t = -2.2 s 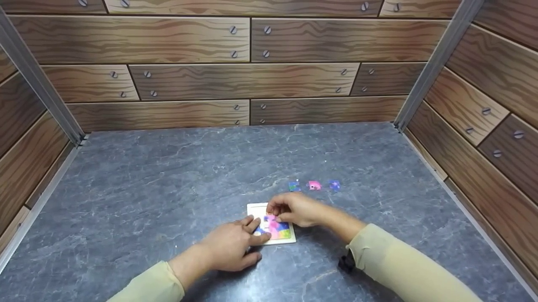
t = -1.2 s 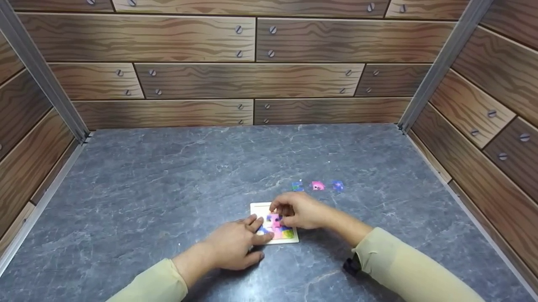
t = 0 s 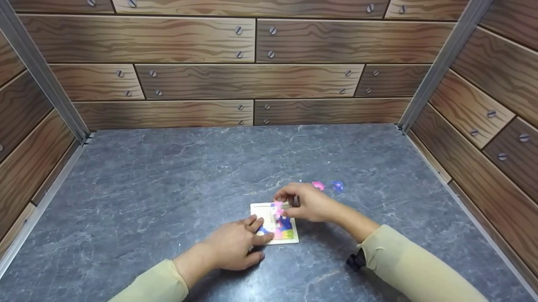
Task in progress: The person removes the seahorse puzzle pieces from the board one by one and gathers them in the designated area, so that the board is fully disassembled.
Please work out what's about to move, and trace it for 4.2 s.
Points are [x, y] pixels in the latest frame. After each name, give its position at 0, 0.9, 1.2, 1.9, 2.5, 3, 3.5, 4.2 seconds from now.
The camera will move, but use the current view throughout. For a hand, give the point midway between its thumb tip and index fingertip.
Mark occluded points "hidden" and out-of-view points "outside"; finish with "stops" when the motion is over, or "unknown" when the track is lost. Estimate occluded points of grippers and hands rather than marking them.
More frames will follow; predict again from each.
pink puzzle piece: [278, 207] [305, 201] [311, 201] [318, 203] [322, 203] stops
right hand: [286, 209] [313, 202] [320, 204] [326, 206] [331, 205] stops

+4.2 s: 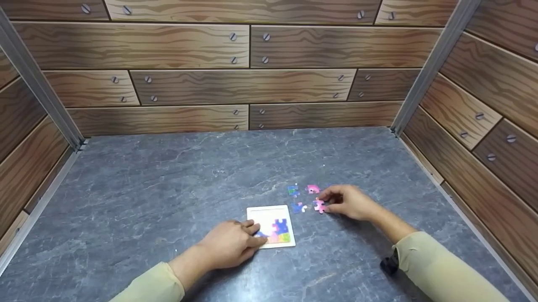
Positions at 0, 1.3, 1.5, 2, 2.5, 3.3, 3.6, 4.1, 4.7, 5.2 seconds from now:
right hand: [327, 207] [292, 220] [288, 225] [286, 230] [287, 229] [287, 229] [287, 229] [287, 229] [287, 229] [290, 221]

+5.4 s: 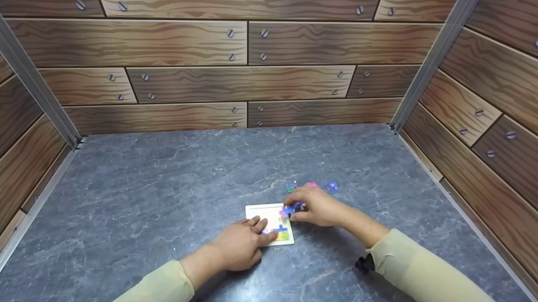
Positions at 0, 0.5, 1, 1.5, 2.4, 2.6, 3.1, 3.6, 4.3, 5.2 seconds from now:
blue puzzle piece with pink edge: [287, 212] [305, 202] [321, 194] [329, 194] [335, 199] stops
right hand: [294, 214] [311, 206] [326, 198] [335, 196] [341, 202] [341, 203] [342, 204] [342, 204] [341, 201] [301, 212]

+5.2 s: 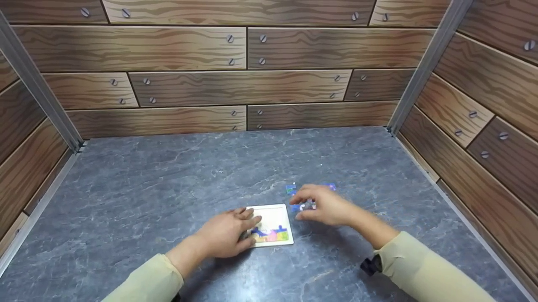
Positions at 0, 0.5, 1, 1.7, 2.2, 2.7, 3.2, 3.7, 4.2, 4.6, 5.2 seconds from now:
right hand: [300, 213] [277, 229] [270, 234] stops

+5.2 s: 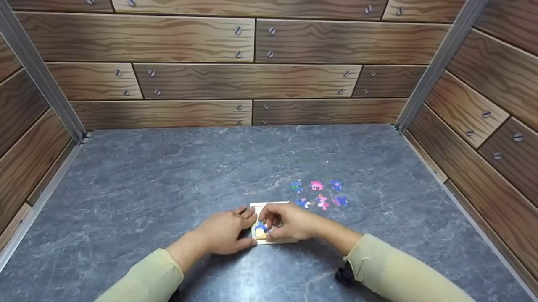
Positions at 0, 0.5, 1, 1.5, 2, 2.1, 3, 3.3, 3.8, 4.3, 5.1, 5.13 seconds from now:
blue and yellow corner puzzle piece: [261, 232] [262, 229] [269, 218] [288, 214] [302, 212] [304, 213] [310, 220] [310, 222] stops
right hand: [273, 233] [272, 231] [278, 221] [296, 215] [311, 214] [312, 215] [319, 223] [318, 225] stops

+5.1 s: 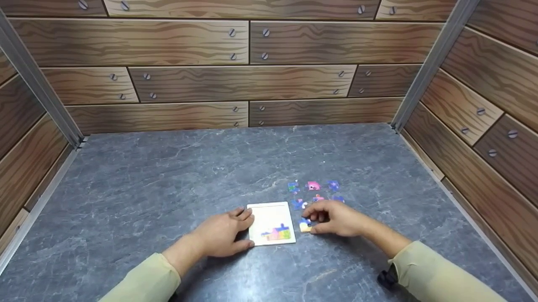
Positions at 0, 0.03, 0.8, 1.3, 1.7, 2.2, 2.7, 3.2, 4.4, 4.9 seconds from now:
right hand: [313, 228] [314, 228] [312, 223] [289, 225] [283, 231] [282, 234] stops

